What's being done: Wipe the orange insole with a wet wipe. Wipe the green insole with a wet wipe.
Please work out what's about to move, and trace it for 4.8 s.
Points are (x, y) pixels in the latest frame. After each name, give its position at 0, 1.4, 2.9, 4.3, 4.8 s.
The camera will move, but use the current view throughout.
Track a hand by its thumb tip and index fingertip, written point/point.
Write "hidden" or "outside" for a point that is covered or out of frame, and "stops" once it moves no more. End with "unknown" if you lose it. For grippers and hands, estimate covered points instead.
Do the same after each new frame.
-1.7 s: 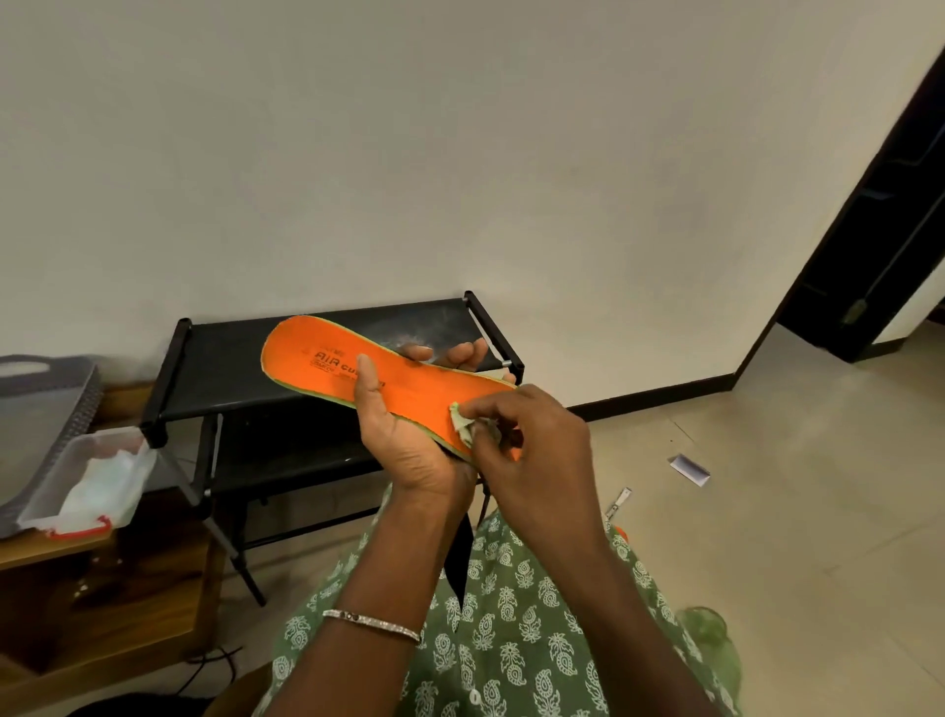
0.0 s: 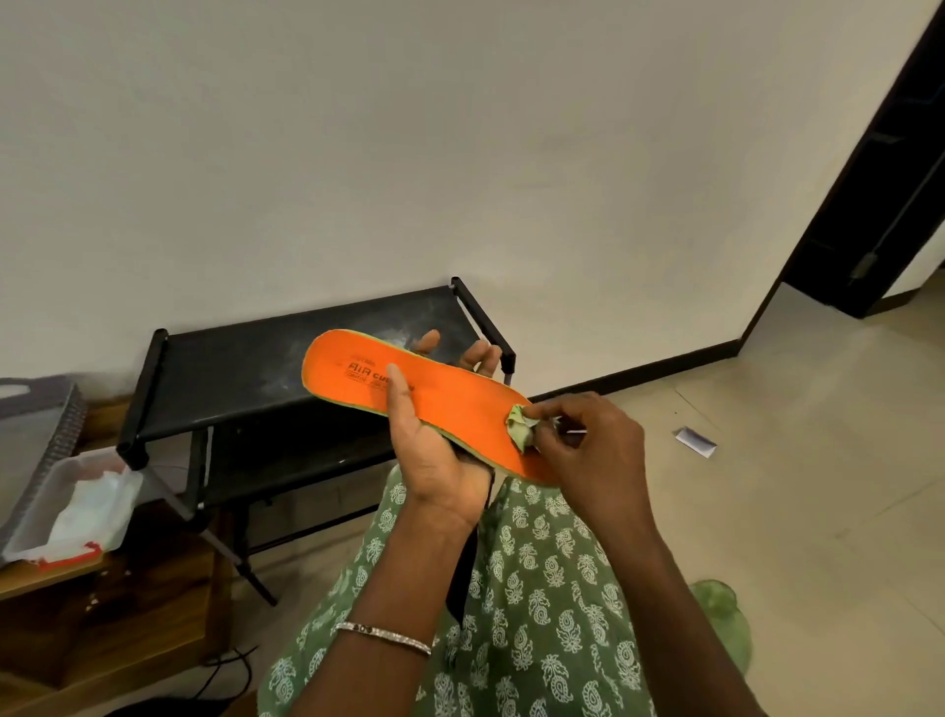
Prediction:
orange insole: (436, 399) (618, 458) (600, 549) stops
green insole with blue line: (716, 618) (716, 618) (691, 611) (595, 383) (496, 338)
crumpled pale green wet wipe: (520, 427) (710, 488) (731, 623) (607, 405) (520, 359)
left hand: (402, 368)/(444, 348) (629, 441)/(627, 450) (663, 643)/(646, 627) (558, 413)/(598, 406) (478, 343)/(519, 349)
right hand: (538, 426)/(526, 411) (713, 495)/(710, 488) (737, 625)/(736, 621) (620, 394)/(607, 396) (527, 361)/(528, 339)

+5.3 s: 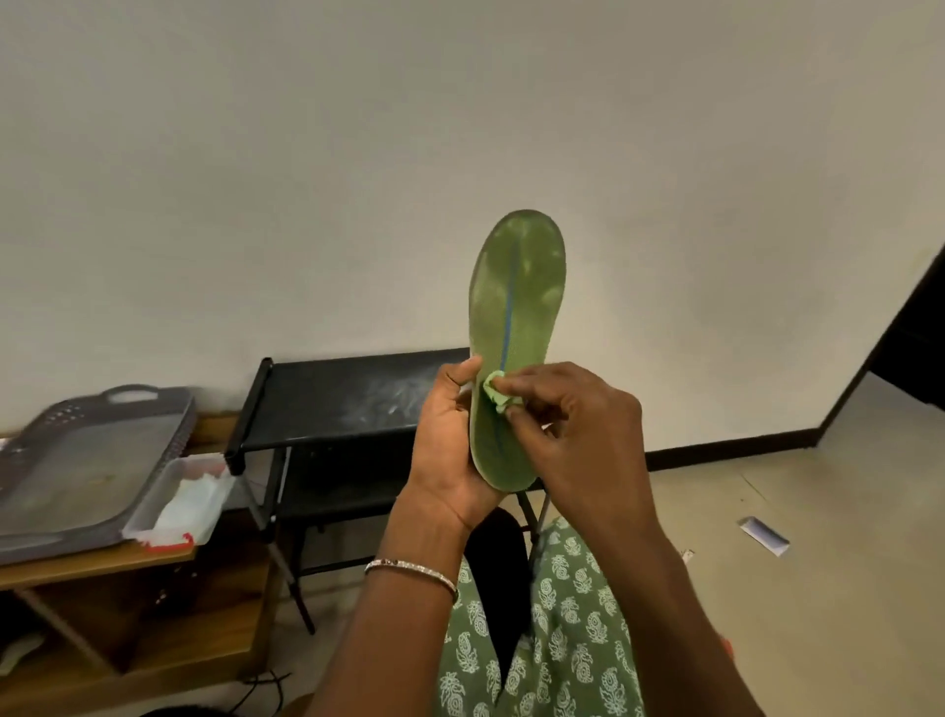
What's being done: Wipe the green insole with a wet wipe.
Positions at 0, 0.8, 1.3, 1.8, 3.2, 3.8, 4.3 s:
green insole with blue line: (511, 343) (462, 379) (471, 379) (497, 389) (450, 382) (465, 392) (450, 393)
crumpled pale green wet wipe: (499, 392) (473, 458) (471, 447) (483, 423) (461, 468) (473, 425) (454, 427)
left hand: (489, 358)/(545, 360) (468, 342)/(534, 352) (462, 347)/(536, 354) (484, 357)/(557, 364) (440, 351)/(517, 361) (449, 355)/(534, 369) (434, 355)/(525, 367)
right hand: (511, 408)/(496, 379) (481, 466)/(471, 440) (482, 448)/(472, 424) (494, 432)/(487, 408) (471, 473)/(461, 451) (482, 436)/(471, 419) (462, 439)/(453, 420)

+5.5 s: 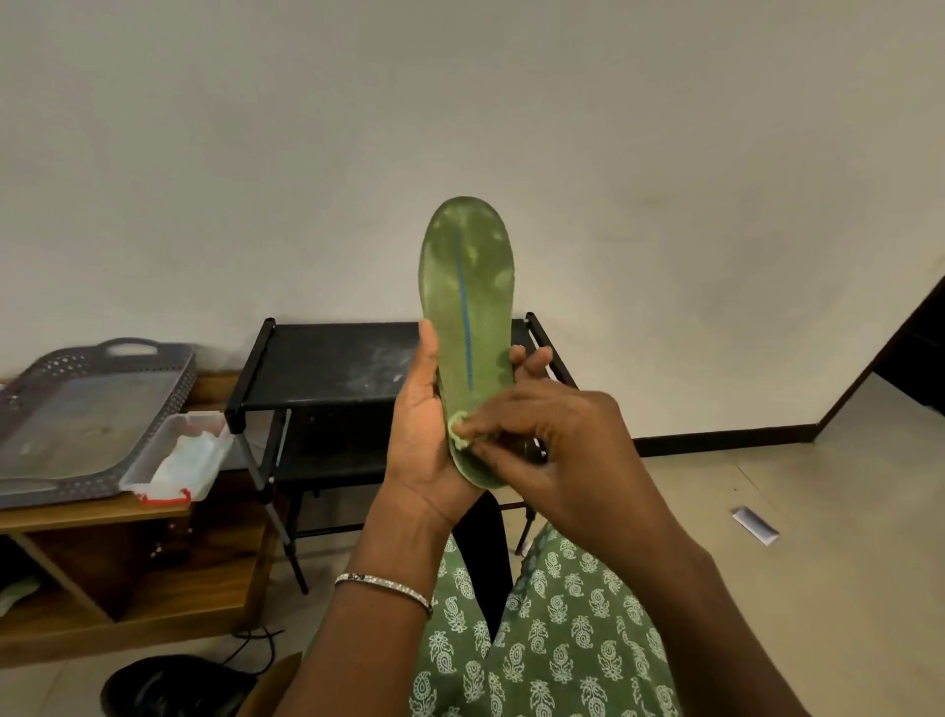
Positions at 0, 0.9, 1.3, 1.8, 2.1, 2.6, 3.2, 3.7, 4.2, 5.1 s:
green insole with blue line: (471, 340) (487, 341) (487, 342) (475, 350) (476, 353) (487, 353) (469, 360) (484, 359) (492, 363) (512, 374)
crumpled pale green wet wipe: (459, 429) (505, 391) (505, 393) (477, 431) (468, 432) (474, 406) (459, 429) (468, 393) (472, 401) (503, 375)
left hand: (435, 329)/(527, 351) (454, 327)/(537, 344) (467, 336)/(542, 344) (461, 340)/(537, 357) (460, 343)/(528, 357) (473, 346)/(538, 359) (444, 339)/(525, 365) (447, 342)/(536, 363) (456, 348)/(534, 355) (478, 354)/(552, 364)
right hand: (473, 442)/(461, 424) (516, 411)/(506, 387) (519, 408)/(509, 388) (491, 443)/(478, 423) (479, 451)/(463, 433) (490, 426)/(479, 408) (477, 445)/(463, 431) (482, 412)/(475, 395) (483, 417)/(470, 402) (509, 416)/(502, 383)

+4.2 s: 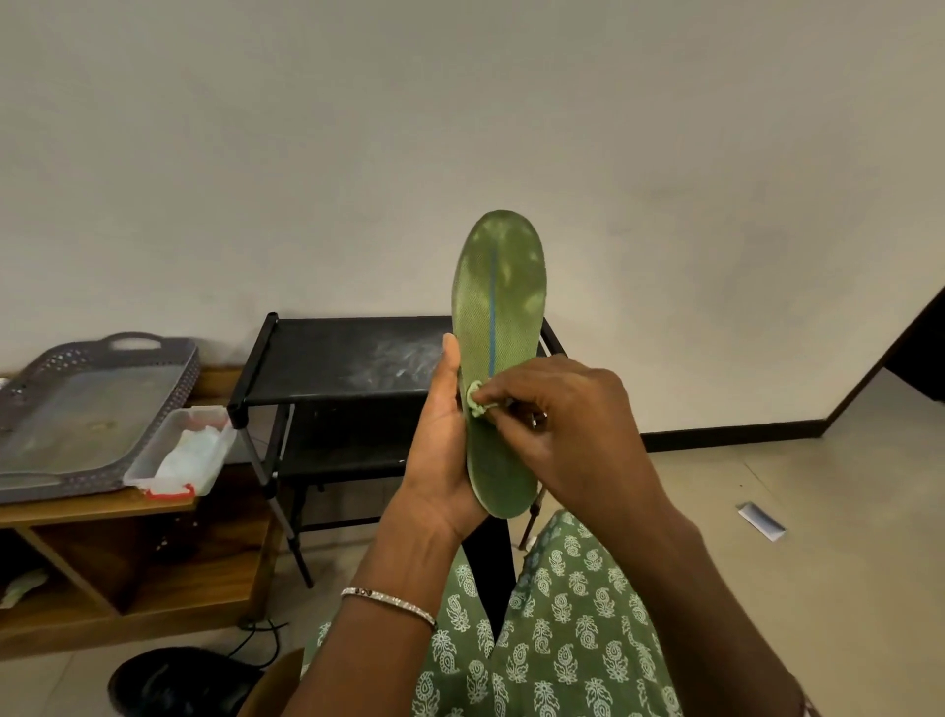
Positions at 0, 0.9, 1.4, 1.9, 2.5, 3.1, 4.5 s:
green insole with blue line: (498, 358) (518, 369) (505, 370) (505, 370) (499, 370) (499, 373) (520, 385)
crumpled pale green wet wipe: (477, 398) (509, 370) (492, 458) (486, 450) (484, 433) (486, 448) (507, 378)
left hand: (460, 343)/(540, 350) (483, 348)/(559, 359) (462, 345)/(556, 370) (462, 346)/(546, 373) (458, 349)/(555, 377) (457, 350)/(552, 381) (487, 367)/(558, 377)
right hand: (488, 413)/(475, 398) (515, 413)/(508, 378) (494, 469)/(486, 451) (486, 459)/(488, 453) (488, 443)/(484, 438) (491, 464)/(480, 448) (518, 380)/(519, 370)

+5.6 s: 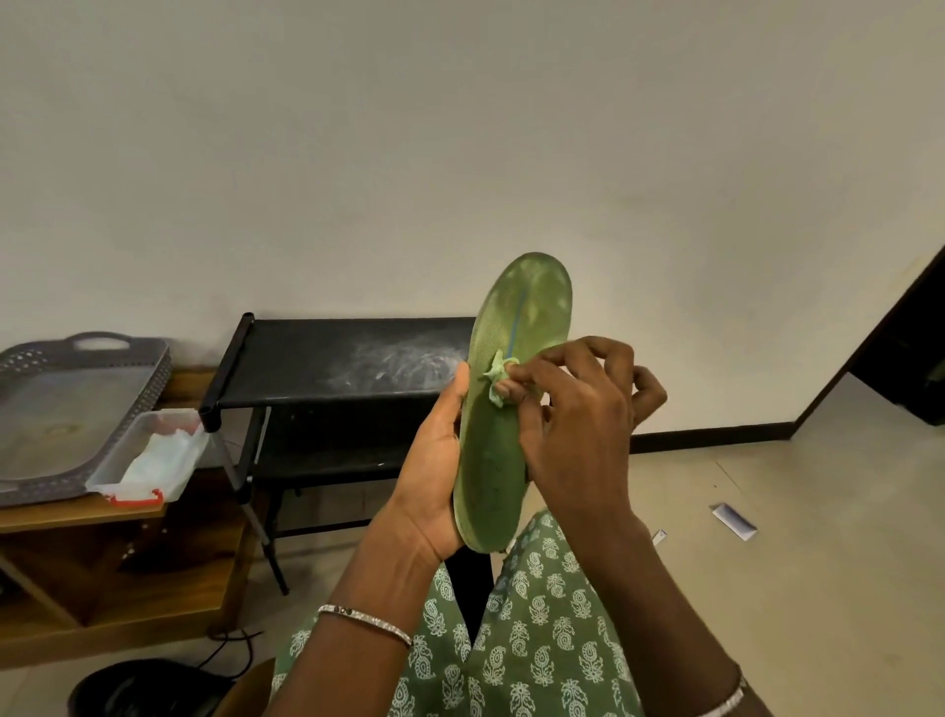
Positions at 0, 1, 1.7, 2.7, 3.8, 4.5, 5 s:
green insole with blue line: (505, 402) (506, 404) (500, 403) (495, 399) (502, 405) (503, 425) (509, 435)
crumpled pale green wet wipe: (501, 378) (498, 395) (500, 383) (470, 443) (496, 435) (536, 405) (547, 405)
left hand: (475, 374)/(539, 386) (474, 376)/(544, 390) (469, 371)/(536, 383) (456, 370)/(531, 397) (476, 370)/(544, 402) (475, 372)/(553, 416) (491, 379)/(566, 439)
right hand: (514, 382)/(516, 373) (506, 401)/(513, 394) (503, 389)/(513, 385) (473, 452)/(481, 431) (507, 438)/(512, 421) (551, 411)/(539, 393) (571, 412)/(547, 393)

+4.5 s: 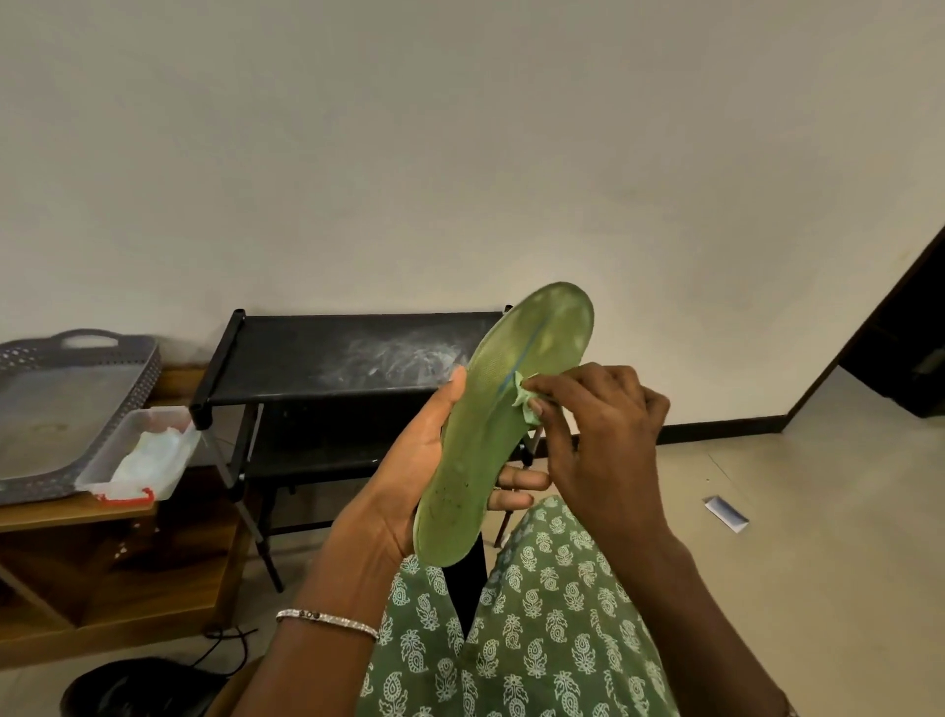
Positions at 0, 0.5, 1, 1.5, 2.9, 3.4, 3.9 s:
green insole with blue line: (495, 418) (501, 429) (489, 435) stops
crumpled pale green wet wipe: (527, 399) (538, 399) (496, 424) (488, 434) (505, 403) (511, 398) (519, 385)
left hand: (466, 366)/(544, 409) (482, 373)/(557, 432) (482, 371)/(549, 441) (480, 376)/(550, 443) (483, 376)/(555, 440) (483, 376)/(552, 438) (480, 379)/(549, 445)
right hand: (543, 405)/(530, 387) (562, 405)/(539, 387) (519, 428)/(495, 416) (511, 428)/(491, 426) (520, 404)/(518, 390) (525, 399)/(522, 384) (532, 391)/(529, 374)

